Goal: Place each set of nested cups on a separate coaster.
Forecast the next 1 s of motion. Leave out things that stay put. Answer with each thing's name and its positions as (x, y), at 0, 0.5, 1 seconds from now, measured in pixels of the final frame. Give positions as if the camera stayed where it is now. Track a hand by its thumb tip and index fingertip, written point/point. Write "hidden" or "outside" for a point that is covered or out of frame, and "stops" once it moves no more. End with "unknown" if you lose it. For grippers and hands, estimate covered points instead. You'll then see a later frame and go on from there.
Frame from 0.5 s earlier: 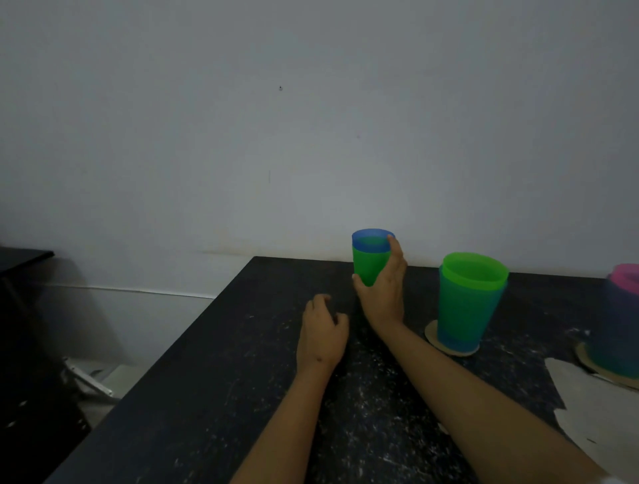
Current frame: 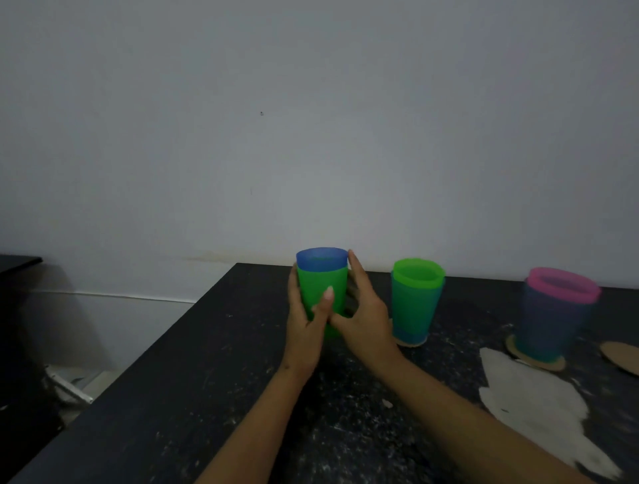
green cup with blue cup nested inside: (323, 287) (522, 358) outside
left hand: (331, 286)/(303, 261) (516, 344)/(475, 303) outside/(622, 326)
right hand: (320, 307)/(348, 250) (593, 321)/(542, 322) outside

